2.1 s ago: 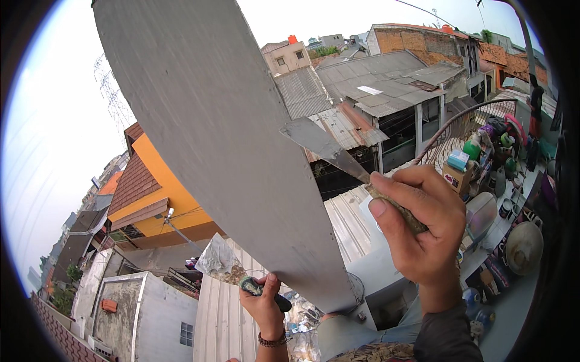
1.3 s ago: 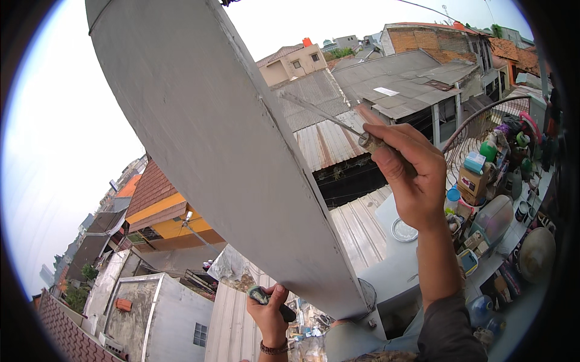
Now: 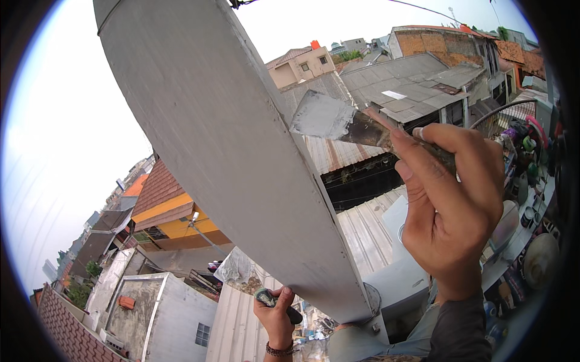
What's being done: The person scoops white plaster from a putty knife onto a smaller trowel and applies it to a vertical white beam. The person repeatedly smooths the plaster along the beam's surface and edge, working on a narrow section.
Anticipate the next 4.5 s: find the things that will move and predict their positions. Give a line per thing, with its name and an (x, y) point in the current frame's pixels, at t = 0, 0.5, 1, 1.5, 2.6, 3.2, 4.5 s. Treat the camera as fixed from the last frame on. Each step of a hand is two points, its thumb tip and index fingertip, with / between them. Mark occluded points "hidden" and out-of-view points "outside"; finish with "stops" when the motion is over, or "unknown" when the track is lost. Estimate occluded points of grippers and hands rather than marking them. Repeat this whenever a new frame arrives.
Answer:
narrow putty knife with wooden handle: (370, 132) (397, 144) (349, 151) (354, 127) (353, 113) (352, 126) (361, 181)
left hand: (287, 288)/(278, 293) (284, 290)/(273, 295) (278, 293)/(268, 297) (280, 290)/(271, 296) (282, 289)/(272, 295) (281, 290)/(272, 296) (277, 293)/(268, 299)
right hand: (414, 165)/(404, 133) (425, 175)/(426, 149) (378, 178)/(373, 152) (385, 156)/(385, 127) (385, 132)/(379, 108) (381, 147)/(377, 121) (387, 205)/(386, 176)

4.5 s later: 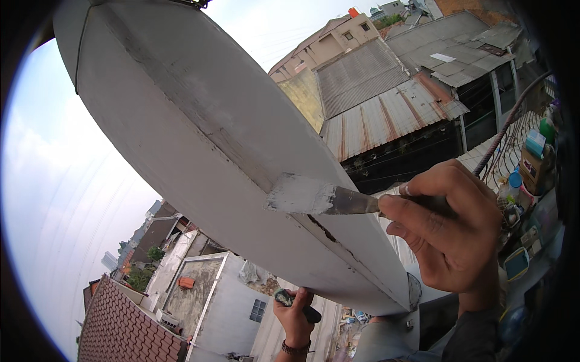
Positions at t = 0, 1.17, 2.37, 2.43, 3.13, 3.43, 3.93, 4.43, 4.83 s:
narrow putty knife with wooden handle: (356, 203) (418, 224) (430, 338) (434, 335) (455, 306) (453, 311) (478, 293) (453, 323) (446, 324)
wide putty knife with green and black handle: (276, 291) (279, 313) outside outside (374, 352) (379, 349) (388, 339) (411, 326) (417, 320)
left hand: (301, 289)/(293, 293) (306, 318)/(295, 319) outside outside outside outside (382, 361)/(386, 351) (406, 346)/(399, 340) (411, 342)/(408, 334)
right hand: (394, 232)/(389, 200) (436, 236)/(410, 232) (453, 330)/(438, 327) (457, 328)/(442, 325) (471, 311)/(461, 305) (464, 314)/(452, 314) (482, 318)/(480, 309) (457, 346)/(467, 329) (448, 348)/(453, 330)

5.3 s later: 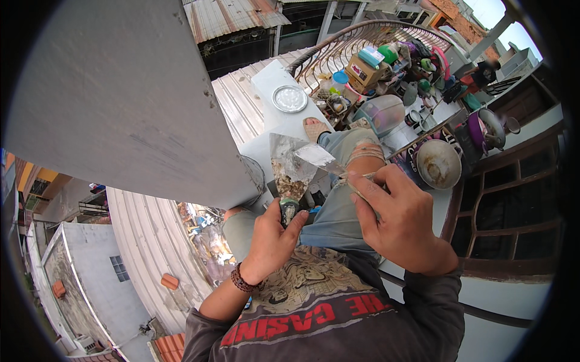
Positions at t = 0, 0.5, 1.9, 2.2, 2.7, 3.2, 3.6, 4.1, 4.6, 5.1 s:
narrow putty knife with wooden handle: (337, 169) (338, 177) (357, 152) (368, 156) (373, 156) (376, 175) (375, 175) (380, 149) (372, 182) (356, 178)
wide putty knife with green and black handle: (291, 188) (286, 191) (290, 196) (294, 199) (289, 208) (290, 212) (289, 219) (284, 219) (283, 201) (281, 199)
left hand: (304, 213)/(296, 208) (304, 211)/(296, 210) (305, 220)/(300, 217) (307, 225)/(303, 219) (303, 228)/(293, 226) (303, 233)/(291, 237) (301, 239)/(294, 239) (299, 242)/(291, 241) (296, 226)/(289, 214) (292, 221)/(281, 218)
right hand: (364, 199)/(358, 176) (365, 204)/(355, 181) (384, 170)/(379, 150) (388, 172)/(384, 152) (396, 173)/(383, 158) (393, 184)/(386, 165) (392, 187)/(391, 168) (405, 166)/(404, 149) (403, 190)/(394, 182) (387, 180)/(378, 177)

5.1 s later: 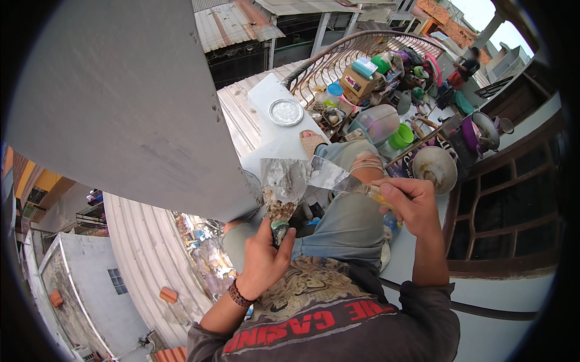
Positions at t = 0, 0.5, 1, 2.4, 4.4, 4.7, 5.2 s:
narrow putty knife with wooden handle: (353, 186) (345, 188) (336, 197) (243, 67) (217, 3) outside outside
wide putty knife with green and black handle: (281, 209) (288, 204) (289, 206) (103, 276) (112, 234) stops
left hand: (293, 229)/(281, 227) (301, 223)/(285, 223) (299, 225)/(285, 224) (125, 278)/(127, 275) (114, 211)/(115, 212) (109, 209)/(111, 203) (109, 211)/(109, 203)
right hand: (383, 186)/(374, 184) (364, 207)/(365, 192) (351, 207)/(352, 197) (258, 76)/(235, 60) outside outside outside

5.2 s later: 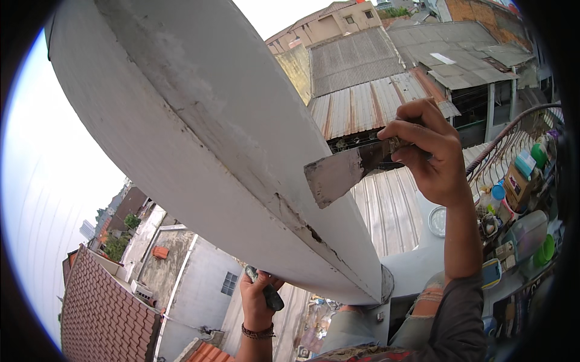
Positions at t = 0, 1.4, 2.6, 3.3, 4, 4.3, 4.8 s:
narrow putty knife with wooden handle: (369, 158) (383, 186) (363, 215) (355, 221) (381, 205) (386, 256) (378, 281)
wide putty knife with green and black handle: (254, 275) (254, 268) (252, 270) (252, 269) (251, 271) (251, 267) (252, 261)
left hand: (262, 267)/(264, 259) (265, 266)/(271, 259) (263, 267)/(267, 259) (263, 266)/(268, 261) (263, 266)/(266, 261) (266, 267)/(269, 261) (275, 262)/(274, 268)
right hand: (387, 155)/(382, 135) (409, 199)/(414, 164) (385, 222)/(386, 198) (357, 227)/(358, 204) (392, 213)/(396, 190) (403, 271)/(424, 248) (404, 332)/(411, 330)

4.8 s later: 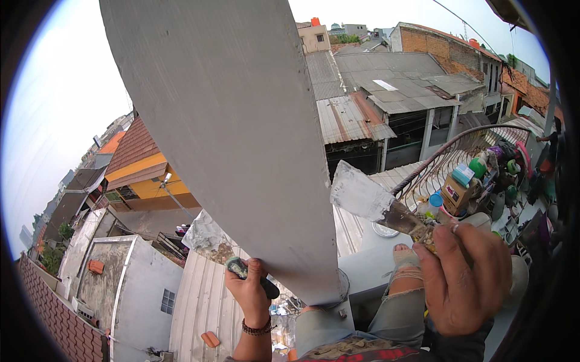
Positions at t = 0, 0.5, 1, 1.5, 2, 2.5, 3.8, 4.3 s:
narrow putty knife with wooden handle: (399, 217) (382, 219) (411, 200) (389, 197) (390, 214) (409, 212) (327, 178) (352, 171)
wide putty knife with green and black handle: (227, 258) (226, 257) (229, 256) (227, 260) (229, 258) (229, 256) (233, 275) (229, 272)
left hand: (253, 256)/(250, 264) (254, 255)/(249, 263) (252, 255)/(249, 264) (248, 256)/(245, 266) (251, 256)/(247, 264) (252, 257)/(249, 264) (240, 263)/(238, 262) (238, 265)/(237, 259)
right hand: (425, 258)/(441, 230) (416, 252)/(425, 231) (440, 239)/(448, 214) (406, 211)/(416, 193) (430, 243)/(429, 216) (438, 236)/(445, 214) (335, 177)/(335, 162) (371, 188)/(368, 163)

